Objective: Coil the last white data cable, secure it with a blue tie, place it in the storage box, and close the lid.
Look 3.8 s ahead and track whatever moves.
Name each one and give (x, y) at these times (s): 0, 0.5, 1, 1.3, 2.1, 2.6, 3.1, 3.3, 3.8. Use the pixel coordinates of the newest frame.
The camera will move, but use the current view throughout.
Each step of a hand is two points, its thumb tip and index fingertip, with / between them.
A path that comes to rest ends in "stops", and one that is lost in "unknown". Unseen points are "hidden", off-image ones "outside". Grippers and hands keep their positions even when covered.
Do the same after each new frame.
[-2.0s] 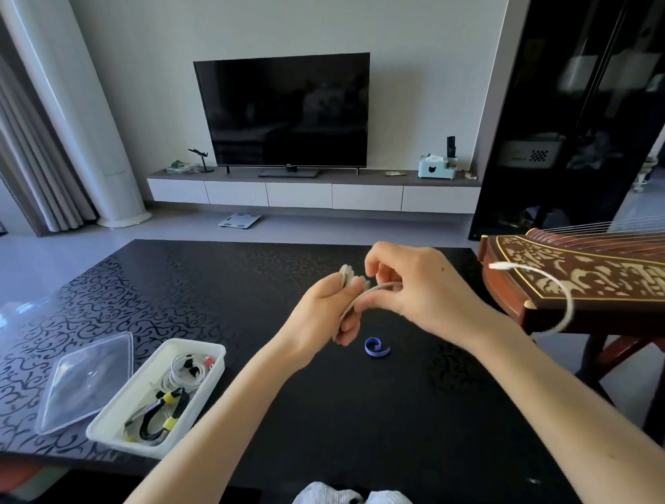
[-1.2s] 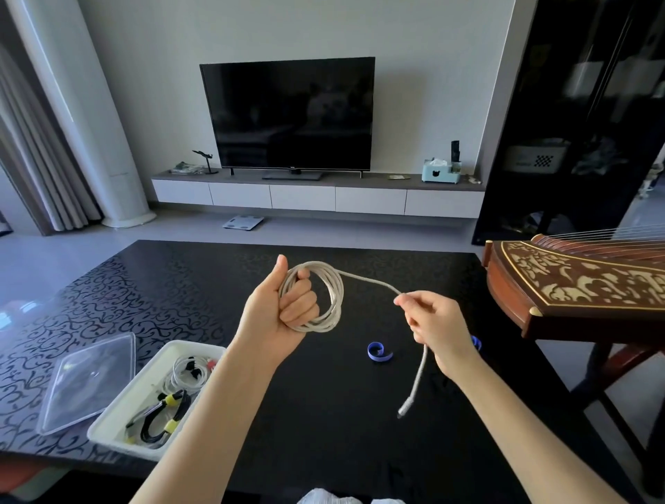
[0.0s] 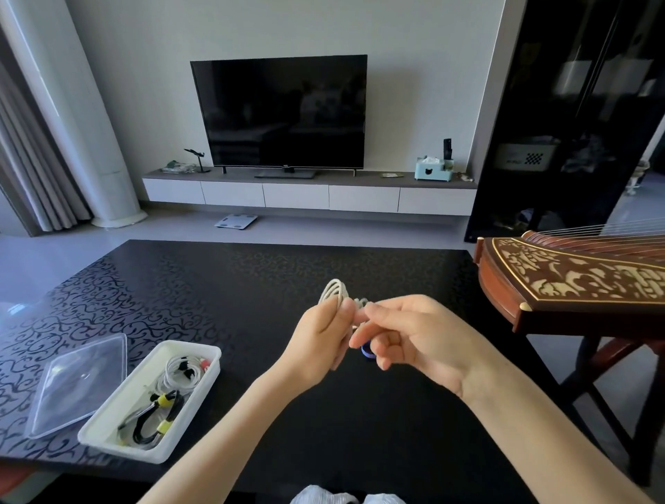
white data cable: (338, 299) (337, 298) (326, 260) (291, 253) (351, 300) (356, 307) (342, 310) (341, 307) (347, 320)
left hand: (349, 297)/(345, 332) (321, 265)/(333, 283) (296, 235)/(306, 241) (263, 235)/(268, 238) (354, 260)/(366, 291) (333, 264)/(341, 298) (312, 265)/(322, 301) (311, 264)/(319, 296) (330, 277)/(332, 310)
right hand: (364, 310)/(344, 321) (389, 292)/(397, 264) (397, 319)/(403, 312) (387, 339)/(384, 317) (382, 234)/(371, 254) (380, 268)/(377, 275) (362, 281)/(342, 296) (364, 278)/(340, 290) (383, 242)/(375, 250)

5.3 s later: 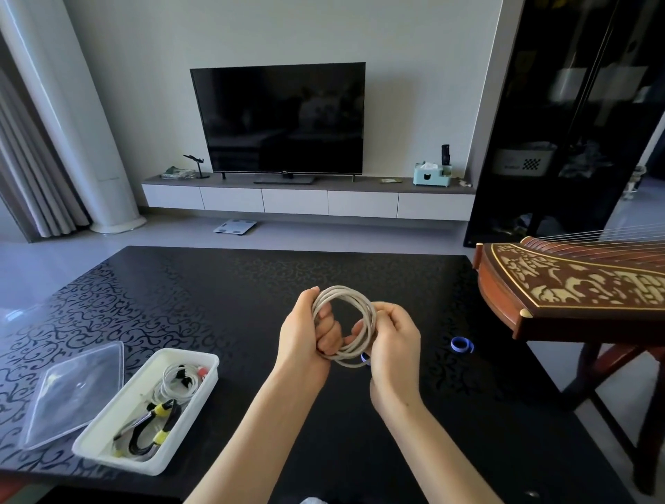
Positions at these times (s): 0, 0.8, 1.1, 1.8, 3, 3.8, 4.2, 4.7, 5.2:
white data cable: (344, 325) (352, 357) (358, 357) (361, 338) (355, 353) (330, 357) (342, 347) (358, 348) (365, 355)
blue cable tie: (365, 357) (365, 357) (365, 357) (365, 357) (365, 357) (356, 333) (357, 334) (378, 317) (380, 324)
left hand: (320, 291)/(320, 321) (326, 296)/(348, 305) (348, 288)/(362, 316) (354, 292)/(358, 311) (341, 321)/(348, 341) (317, 330)/(324, 345) (330, 327)/(332, 334) (357, 311)/(359, 326) (362, 324)/(365, 340)
right hand: (379, 312)/(359, 312) (344, 313)/(339, 313) (357, 302)/(357, 291) (388, 290)/(363, 302) (396, 321)/(380, 333) (354, 340)/(349, 346) (344, 339)/(339, 343) (363, 330)/(359, 329) (382, 314)/(370, 325)

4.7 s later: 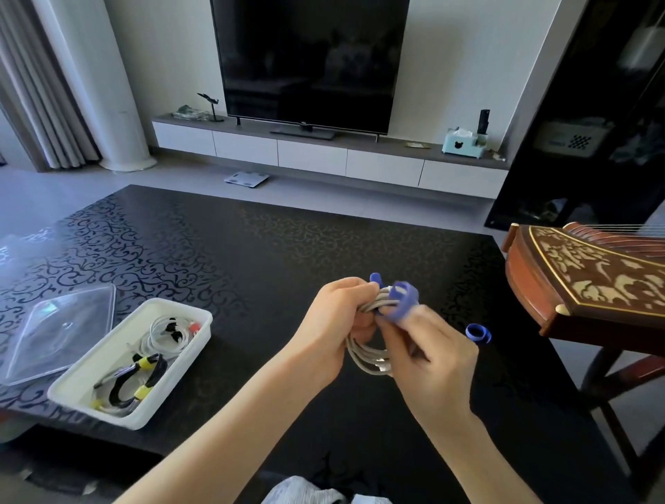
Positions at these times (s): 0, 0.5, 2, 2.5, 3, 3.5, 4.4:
white data cable: (372, 333) (379, 342) (384, 391) (382, 379) (378, 386) (399, 382) (398, 402)
blue cable tie: (400, 298) (403, 309) (389, 348) (381, 313) (401, 323) (420, 311) (420, 334)
left hand: (375, 288)/(376, 307) (380, 305)/(382, 325) (387, 357)/(398, 382) (374, 306)/(385, 358) (393, 308)/(400, 346) (405, 315)/(418, 353) (400, 332)/(399, 374)
right hand: (382, 313)/(376, 311) (408, 297)/(393, 310) (403, 288)/(398, 303) (400, 239)/(392, 255) (411, 296)/(401, 305) (450, 283)/(426, 289) (425, 321)/(406, 331)

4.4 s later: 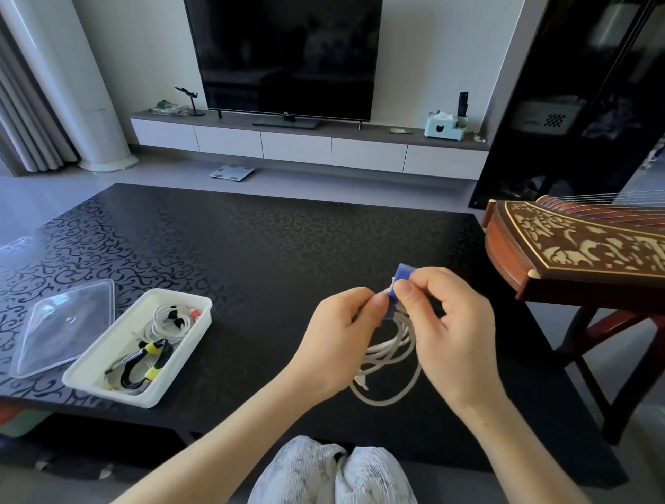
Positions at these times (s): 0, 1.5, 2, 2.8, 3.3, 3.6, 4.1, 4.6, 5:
white data cable: (384, 350) (377, 365) (372, 357) (386, 342) (399, 321) (385, 313) (376, 325) (375, 334) (388, 363)
blue cable tie: (398, 287) (399, 321) hidden hidden hidden (405, 327) (381, 340) (381, 355) (382, 386)
blue cable tie: (467, 300) (467, 300) (467, 300) (467, 300) (467, 300) (467, 300) (442, 292) (418, 285) (394, 303)
left hand: (384, 292)/(384, 327) (396, 311)/(374, 318) (401, 304)/(397, 291) (391, 310)/(381, 287) (377, 295)/(400, 323) (368, 286)/(380, 306) (361, 295)/(370, 320) (366, 298)/(380, 301) (395, 322)/(400, 325)
right hand: (402, 277)/(387, 287) (389, 289)/(386, 313) (391, 323)/(389, 292) (383, 289)/(376, 315) (414, 283)/(406, 302) (429, 291)/(403, 307) (448, 298)/(457, 299) (427, 289)/(437, 282) (410, 299)/(403, 296)

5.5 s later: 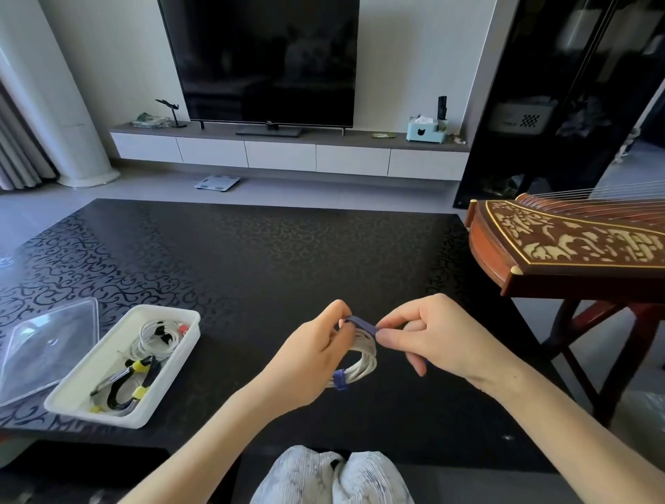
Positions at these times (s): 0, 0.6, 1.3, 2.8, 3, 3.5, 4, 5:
white data cable: (351, 355) (361, 327) (348, 325) (363, 332) (369, 340) (366, 334) (354, 326) (362, 346)
blue cable tie: (339, 379) (348, 363) (360, 345) (353, 354) (369, 356) (372, 353) (362, 347) (374, 369)
blue cable tie: (359, 324) (349, 284) (341, 302) (367, 316) (371, 296) (359, 282) (340, 294) (355, 266)
left hand: (353, 318)/(353, 333) (343, 291)/(344, 301) (340, 289)/(342, 306) (356, 296)/(370, 314) (360, 309)/(372, 337) (350, 287)/(369, 327) (351, 276)/(360, 316) (354, 285)/(365, 297)
right hand: (372, 326)/(368, 327) (381, 312)/(386, 332) (398, 328)/(399, 345) (361, 283)/(357, 288) (372, 237)/(371, 251) (369, 241)/(361, 234) (342, 283)/(332, 270) (368, 253)/(356, 270)

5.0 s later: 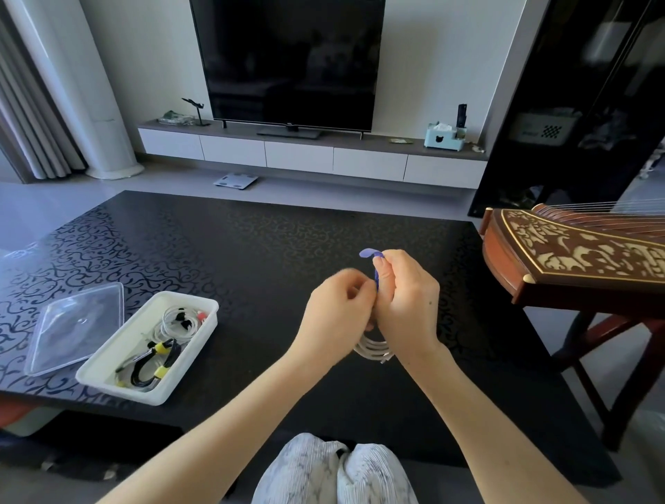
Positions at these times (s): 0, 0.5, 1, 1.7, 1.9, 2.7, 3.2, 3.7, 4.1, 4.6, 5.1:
white data cable: (374, 338) (367, 344) (384, 325) (371, 315) (379, 339) (367, 339) (382, 334) (382, 354) (376, 356) (355, 339) (348, 343)
blue cable tie: (385, 359) (389, 370) (401, 355) (392, 342) (405, 361) (397, 358) (396, 365) (392, 387) (387, 387) (345, 366) (335, 363)
blue cable tie: (372, 262) (369, 283) (391, 258) (383, 259) (387, 277) (371, 288) (385, 300) (394, 306) (384, 315) (375, 326) (369, 334)
left hand: (369, 281)/(379, 292) (364, 280)/(376, 305) (379, 271)/(397, 295) (388, 251)/(389, 270) (387, 291)/(390, 301) (370, 283)/(378, 303) (387, 312)/(385, 296) (386, 300)/(371, 310) (380, 296)/(367, 305) (261, 320)/(247, 310) (189, 351)/(191, 332)
right hand: (384, 250)/(371, 266) (369, 271)/(360, 279) (395, 230)/(383, 247) (397, 235)/(381, 240) (398, 254)/(383, 255) (374, 280)/(362, 288) (414, 295)/(402, 296) (394, 282)/(385, 296) (382, 305)/(377, 308) (369, 315)/(371, 312) (369, 328)/(364, 328)

